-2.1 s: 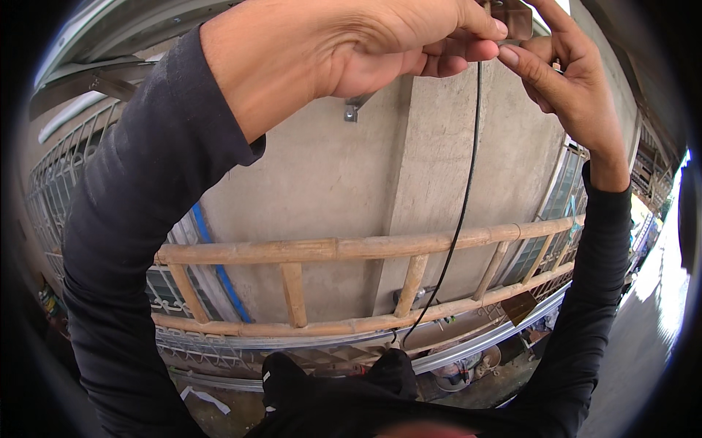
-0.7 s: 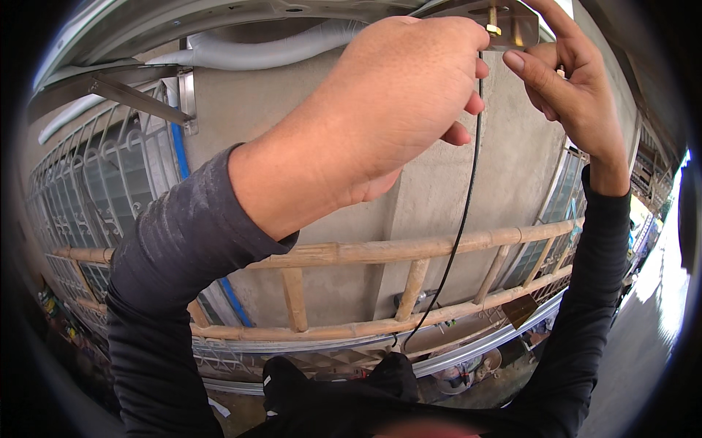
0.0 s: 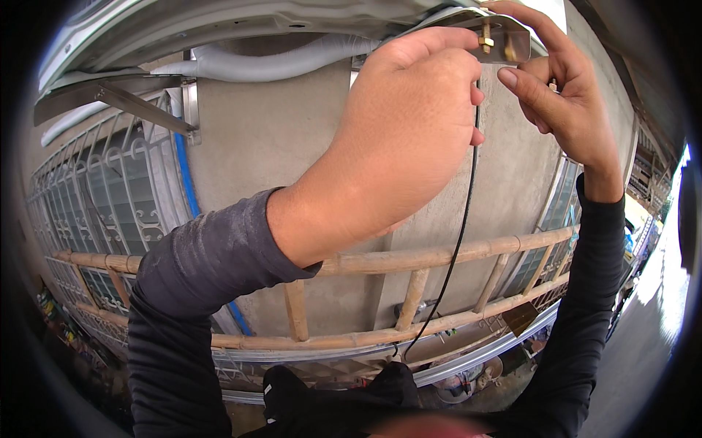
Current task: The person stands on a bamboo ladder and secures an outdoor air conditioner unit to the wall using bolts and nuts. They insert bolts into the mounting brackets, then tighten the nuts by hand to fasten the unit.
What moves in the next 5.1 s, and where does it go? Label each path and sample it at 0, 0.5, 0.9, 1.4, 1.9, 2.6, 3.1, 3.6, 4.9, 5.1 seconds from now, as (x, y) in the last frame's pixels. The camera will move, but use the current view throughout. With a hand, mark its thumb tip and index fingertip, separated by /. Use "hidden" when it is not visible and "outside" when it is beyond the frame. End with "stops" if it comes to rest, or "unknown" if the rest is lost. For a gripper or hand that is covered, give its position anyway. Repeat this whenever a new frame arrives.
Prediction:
left hand: (465, 66)/(486, 57) (458, 65)/(477, 51) (456, 53)/(474, 35) (463, 52)/(475, 43) (426, 103)/(448, 98) (292, 304)/(312, 297) (297, 307)/(310, 308) (295, 311)/(305, 309) (287, 311)/(292, 312) (287, 311)/(292, 312)
right hand: (508, 77)/(493, 16) (509, 78)/(496, 18) (504, 71)/(495, 7) (508, 70)/(500, 12) (514, 83)/(528, 34) (307, 317)/(298, 305) (307, 315)/(299, 292) (309, 308)/(311, 311) (298, 311)/(307, 313) (300, 311)/(310, 312)

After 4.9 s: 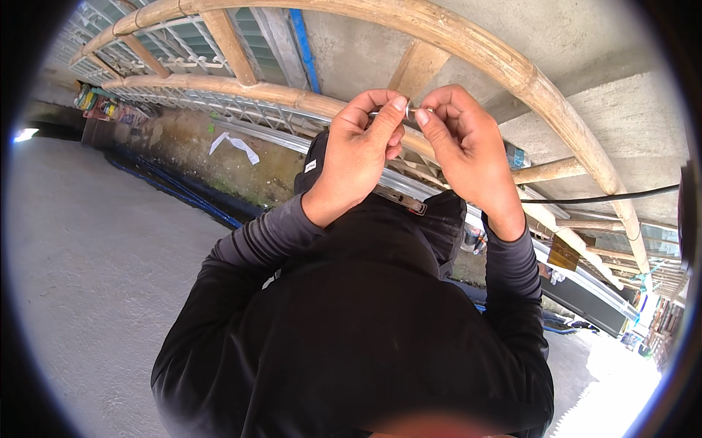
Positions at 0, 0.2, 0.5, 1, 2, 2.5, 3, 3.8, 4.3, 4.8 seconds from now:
brass bolt with washer: (412, 108) (417, 111) (419, 112) (409, 107) (354, 50) outside hidden hidden hidden hidden
brass hex nut: (423, 111) (431, 112) (434, 113) (421, 109) (365, 50) outside hidden hidden hidden hidden
spare brass bolts with nuts: hidden hidden hidden hidden (327, 101) (101, 64) hidden hidden hidden hidden
left hand: (401, 101)/(405, 102) (402, 101)/(406, 102) (403, 101)/(407, 102) (398, 96)/(404, 100) (323, 42)/(345, 47) (117, 4)/outside unknown
right hand: (421, 110)/(431, 117) (422, 110)/(434, 116) (424, 112)/(434, 116) (422, 107)/(435, 118) (370, 62)/(355, 29) unknown

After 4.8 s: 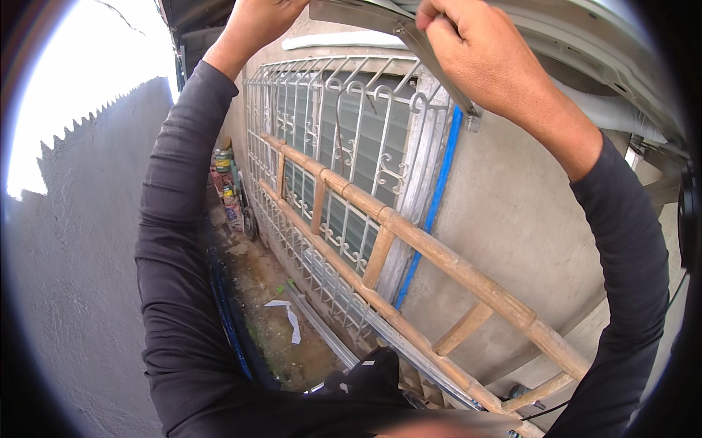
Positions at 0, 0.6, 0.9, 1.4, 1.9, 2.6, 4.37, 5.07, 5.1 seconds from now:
right hand: (447, 33)/(432, 31) (446, 57)/(432, 52) (394, 8)/outside (396, 40)/(388, 20) (485, 41)/(482, 43) (422, 58)/(417, 58) (341, 8)/(329, 17) stops

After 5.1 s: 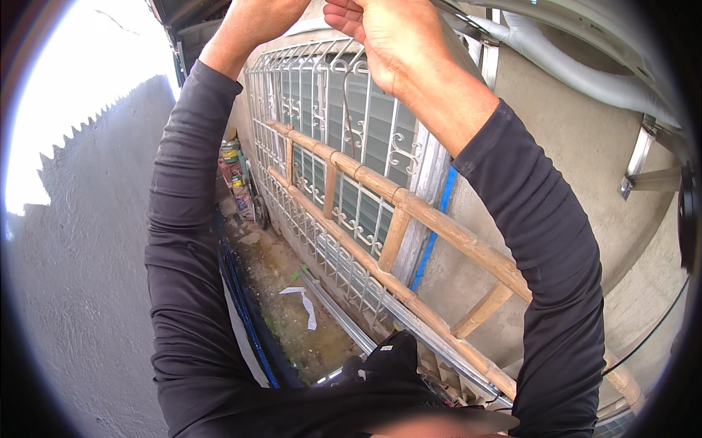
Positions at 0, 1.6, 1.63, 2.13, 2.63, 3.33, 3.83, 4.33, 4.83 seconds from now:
left hand: outside (391, 31)/outside (383, 29)/outside (356, 18)/outside outside outside outside stops
right hand: outside outside outside outside outside (401, 3)/outside outside stops

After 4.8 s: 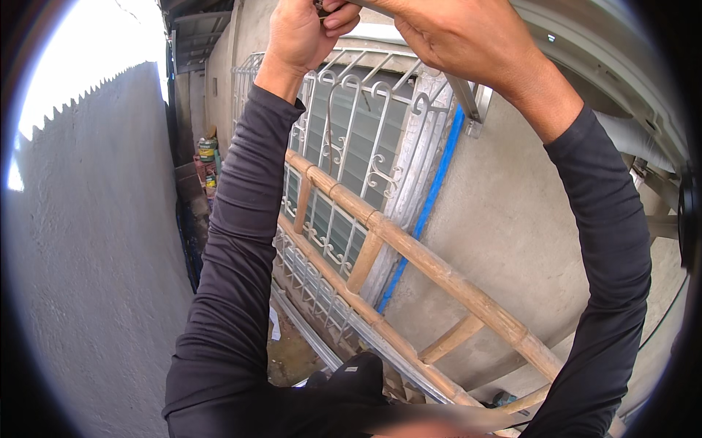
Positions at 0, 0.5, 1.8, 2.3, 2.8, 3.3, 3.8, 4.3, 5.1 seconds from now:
spare brass bolts with nuts: (320, 8) (319, 7) (319, 9) (318, 6) (329, 11) (326, 13) (417, 225) (447, 345) (473, 370)
left hand: outside outside outside outside outside outside (297, 7)/outside (445, 308)/(466, 322) (460, 359)/(473, 361)
right hand: (410, 12)/outside (397, 10)/outside (400, 15)/outside (398, 22)/outside (442, 17)/outside (408, 6)/outside (463, 236)/(450, 217) (464, 368)/(466, 348) (476, 373)/(476, 365)

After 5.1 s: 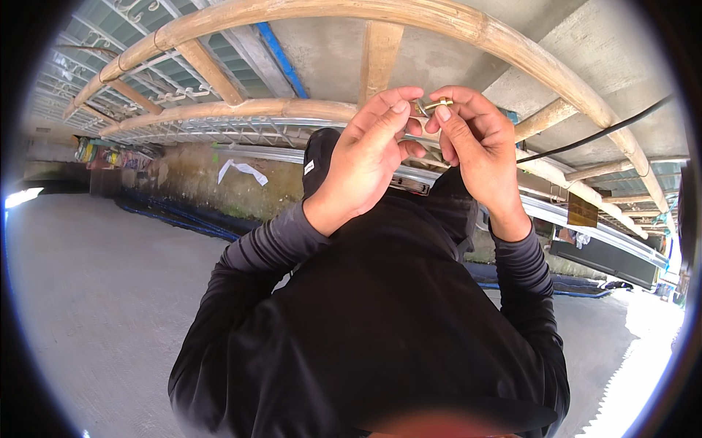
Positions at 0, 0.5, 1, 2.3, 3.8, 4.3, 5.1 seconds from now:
spare brass bolts with nuts: (430, 107) (421, 127) (427, 134) (415, 133) (406, 125) stops
left hand: (392, 100)/(422, 91) (405, 125)/(414, 117) (412, 128)/(420, 125) (406, 123)/(415, 120) (403, 122)/(395, 115) (404, 122)/(395, 115) (406, 111)/(398, 104)
right hand: (439, 111)/(430, 97) (434, 121)/(424, 112) (434, 113)/(425, 141) (423, 124)/(415, 138) (410, 127)/(407, 136) (411, 129)/(412, 124) (412, 124)/(417, 119)

